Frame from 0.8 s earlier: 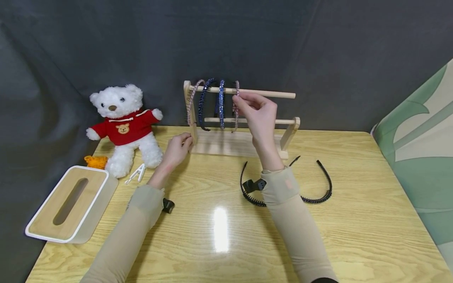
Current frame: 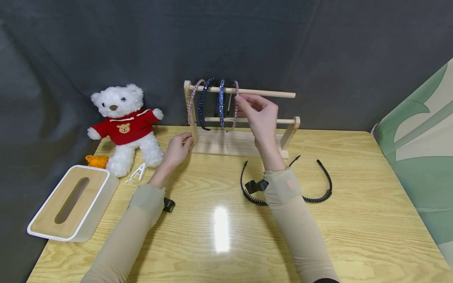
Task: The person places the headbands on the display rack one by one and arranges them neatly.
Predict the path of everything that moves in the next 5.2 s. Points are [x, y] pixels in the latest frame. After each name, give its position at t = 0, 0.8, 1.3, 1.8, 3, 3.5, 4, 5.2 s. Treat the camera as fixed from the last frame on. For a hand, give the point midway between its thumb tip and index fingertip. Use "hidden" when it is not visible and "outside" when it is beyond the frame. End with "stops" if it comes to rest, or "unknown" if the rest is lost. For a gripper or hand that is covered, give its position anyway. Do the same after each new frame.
right hand: [242, 96] [253, 104] [257, 115] [260, 127] [264, 173] [271, 190] [274, 199] [272, 203]

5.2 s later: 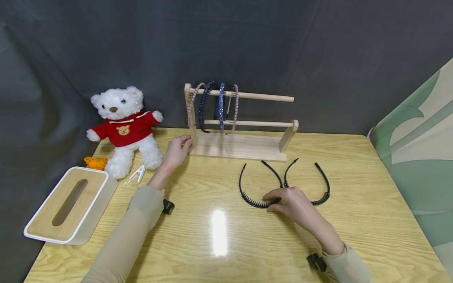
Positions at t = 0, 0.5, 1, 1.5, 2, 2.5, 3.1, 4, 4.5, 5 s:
dark beaded toothed headband: [260, 190] [260, 190] [261, 190] [260, 190] [258, 188] [255, 185] [255, 180] [271, 170] [278, 161] [287, 153]
right hand: [271, 205] [269, 205] [269, 206] [269, 206] [266, 203] [261, 200] [265, 194] [278, 176] [285, 166] [294, 157]

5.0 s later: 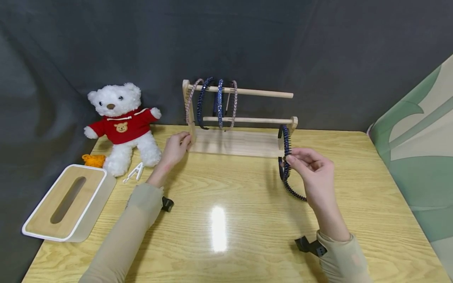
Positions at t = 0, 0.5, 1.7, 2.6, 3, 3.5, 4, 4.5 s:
dark beaded toothed headband: [286, 150] [293, 147] [298, 131] [299, 114] [293, 111] [282, 111] [269, 110] [256, 107]
right hand: [293, 155] [300, 150] [307, 128] [308, 109] [301, 104] [290, 105] [276, 102] [263, 99]

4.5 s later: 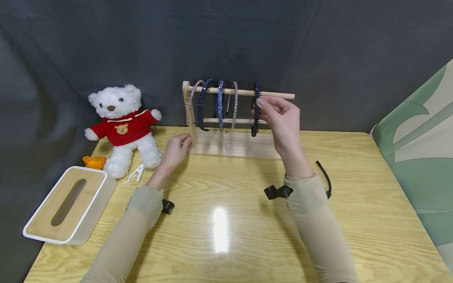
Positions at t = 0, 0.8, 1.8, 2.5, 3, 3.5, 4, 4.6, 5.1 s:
dark beaded toothed headband: [256, 108] [246, 108] stops
right hand: [264, 100] [253, 99] [252, 97] [259, 99] [267, 105] [276, 116] [285, 133] [302, 151] [308, 164]

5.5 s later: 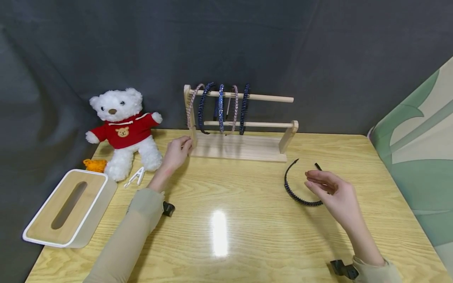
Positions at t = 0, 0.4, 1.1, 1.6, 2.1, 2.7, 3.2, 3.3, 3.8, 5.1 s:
dark beaded toothed headband: [306, 189] [306, 189] [306, 189] [307, 189] [306, 188] [307, 188] [307, 186] [308, 185] [306, 183] [307, 167]
right hand: [312, 178] [311, 191] [310, 200] [310, 203] [308, 206] [308, 205] [308, 197] [309, 196] [308, 188] [323, 162]

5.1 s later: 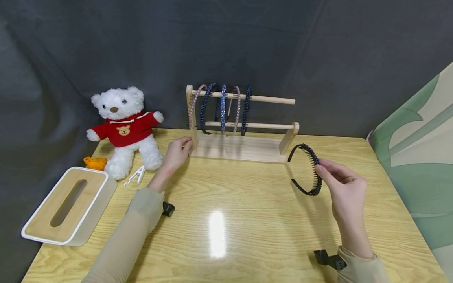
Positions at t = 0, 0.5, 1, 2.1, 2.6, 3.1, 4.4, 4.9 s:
dark beaded toothed headband: [312, 169] [315, 165] [319, 159] [319, 144] [315, 135] [314, 129] [305, 117] [293, 114]
right hand: [323, 164] [328, 159] [334, 152] [336, 133] [332, 123] [330, 112] [321, 100] [307, 97]

